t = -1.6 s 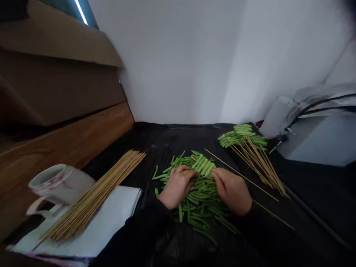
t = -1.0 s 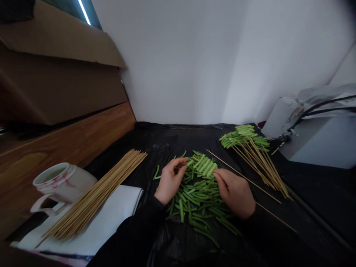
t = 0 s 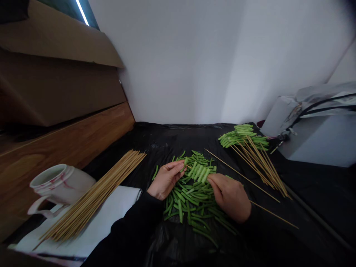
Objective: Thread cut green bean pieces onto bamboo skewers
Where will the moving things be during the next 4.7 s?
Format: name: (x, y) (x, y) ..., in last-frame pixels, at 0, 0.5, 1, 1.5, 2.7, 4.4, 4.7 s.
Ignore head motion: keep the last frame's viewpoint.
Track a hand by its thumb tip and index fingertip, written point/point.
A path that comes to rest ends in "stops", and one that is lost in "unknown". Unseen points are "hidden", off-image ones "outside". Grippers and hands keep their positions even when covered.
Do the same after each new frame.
bamboo skewer with green bean pieces: (236, 193) (236, 194) (236, 194) (237, 193) (235, 195) (213, 167) (233, 146)
cut green bean piece: (185, 164) (186, 168) (186, 170) (187, 169) (189, 171) (172, 154) (204, 123)
left hand: (185, 165)/(185, 162) (186, 167)/(186, 164) (187, 168)/(187, 165) (188, 169)/(188, 166) (190, 169)/(191, 167) (181, 161)/(178, 156) (181, 161)/(180, 155)
right hand: (211, 181)/(207, 184) (211, 182)/(207, 186) (212, 182)/(207, 186) (214, 183)/(208, 187) (211, 181)/(206, 185) (220, 171)/(214, 171) (243, 157)/(236, 153)

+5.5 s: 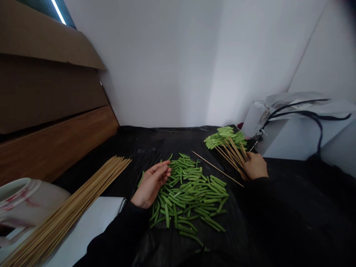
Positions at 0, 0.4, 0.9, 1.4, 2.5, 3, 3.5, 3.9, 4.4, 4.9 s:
bamboo skewer: (218, 169) (218, 171) (220, 166) (238, 181) (205, 167) (209, 172) (203, 180) (204, 186) (206, 188) (208, 189)
cut green bean piece: hidden hidden hidden hidden hidden hidden (177, 166) (169, 165) (173, 165) (174, 166)
left hand: (168, 166)/(170, 162) (169, 166)/(171, 164) (170, 167)/(172, 164) (199, 222)/(202, 187) (178, 177)/(182, 170) (185, 191)/(185, 189) (176, 173)/(175, 168) (169, 168)/(172, 163) (173, 172)/(173, 166) (173, 171)/(174, 165)
right hand: (249, 160)/(245, 155) (221, 161)/(221, 160) (222, 165)/(220, 165) (219, 195)/(217, 179) (207, 167)/(202, 162) (206, 170)/(203, 160) (206, 176)/(198, 167) (202, 180)/(193, 172) stops

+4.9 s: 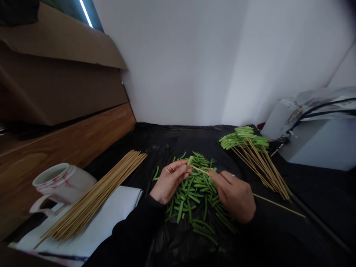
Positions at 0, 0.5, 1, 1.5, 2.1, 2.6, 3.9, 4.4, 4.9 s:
bamboo skewer: (239, 188) (241, 192) (238, 194) (237, 196) (233, 197) (233, 198) (236, 187) (229, 183) (224, 187)
cut green bean piece: (189, 162) (190, 164) (191, 166) (193, 168) (199, 174) (203, 177) (207, 177) (208, 179) (204, 184)
left hand: (188, 167)/(189, 162) (189, 169)/(188, 164) (191, 172)/(190, 166) (192, 174)/(192, 168) (198, 180)/(198, 174) (202, 183)/(200, 178) (204, 186)/(209, 186) (203, 183)/(205, 174) (203, 183)/(201, 176)
right hand: (217, 181)/(208, 172) (215, 183)/(207, 176) (214, 184)/(209, 186) (212, 184)/(208, 189) (209, 184)/(205, 189) (206, 184)/(204, 190) (217, 179)/(209, 178) (214, 178)/(208, 173) (210, 182)/(204, 177)

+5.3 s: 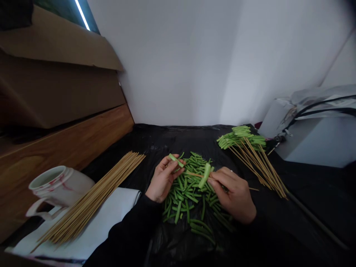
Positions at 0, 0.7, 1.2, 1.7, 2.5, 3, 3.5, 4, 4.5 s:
bamboo skewer: (219, 181) (231, 185) (234, 186) (236, 189) (235, 191) (234, 195) (231, 194) (233, 188) (234, 190)
cut green bean piece: (205, 176) (199, 172) (199, 172) (199, 173) (202, 174) (202, 176) (199, 174) (205, 168) (202, 171)
cut green bean piece: (176, 160) (179, 160) (183, 161) (185, 163) (188, 165) (190, 168) (195, 173) (202, 166) (200, 170)
left hand: (178, 161)/(179, 156) (180, 163)/(180, 159) (183, 165)/(183, 162) (185, 167)/(185, 165) (188, 171)/(188, 168) (191, 175)/(191, 173) (196, 181)/(195, 176) (179, 164)/(178, 164) (172, 191)/(167, 190)
right hand: (213, 181)/(206, 176) (213, 178)/(206, 177) (212, 179)/(206, 176) (213, 181)/(206, 178) (211, 182)/(207, 186) (209, 184)/(205, 189) (208, 184)/(203, 188) (213, 177)/(209, 178) (211, 178)/(208, 179)

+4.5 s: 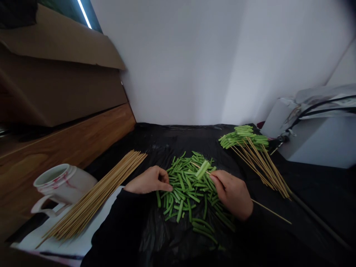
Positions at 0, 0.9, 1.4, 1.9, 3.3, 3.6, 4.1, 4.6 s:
bamboo skewer: (236, 189) (231, 190) (232, 191) (234, 191) (234, 197) (234, 196) (241, 193) (239, 194)
cut green bean piece: (201, 169) (198, 172) (198, 174) (199, 174) (200, 177) (199, 175) (207, 169) (205, 170)
thin green bean piece: hidden (185, 164) (185, 166) (184, 169) (186, 171) (181, 166) (183, 171) hidden
left hand: (174, 190)/(169, 189) (186, 169)/(188, 167) (185, 168)/(185, 164) (185, 168)/(185, 166) (188, 172)/(188, 171) (183, 164)/(183, 163) (182, 173)/(186, 172) (180, 182)/(185, 179)
right hand: (213, 178)/(209, 178) (212, 183)/(204, 177) (211, 183)/(203, 178) (212, 184)/(204, 178) (209, 185)/(206, 189) (209, 183)/(206, 188) (215, 178)/(212, 181) (213, 180)/(208, 180)

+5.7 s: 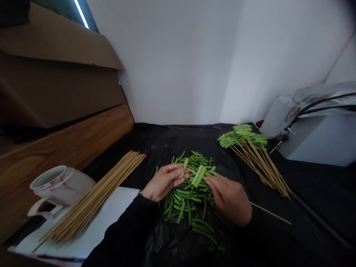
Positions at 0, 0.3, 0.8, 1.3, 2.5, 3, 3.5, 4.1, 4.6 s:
cut green bean piece: (184, 168) (185, 167) (184, 166) (185, 166) (188, 169) (190, 170) (190, 171) (192, 172) (194, 176)
left hand: (185, 169)/(187, 167) (185, 169)/(186, 167) (184, 168)/(184, 165) (184, 170)/(185, 166) (188, 174)/(187, 170) (189, 176)/(188, 171) (190, 177)/(189, 172) (191, 178)/(189, 173) (194, 180)/(193, 175)
right hand: (211, 184)/(205, 185) (210, 184)/(205, 185) (211, 183)/(205, 183) (211, 185)/(205, 185) (210, 185)/(205, 189) (210, 185)/(206, 190) (210, 185)/(208, 192) (209, 186)/(207, 193) (207, 186)/(205, 193)

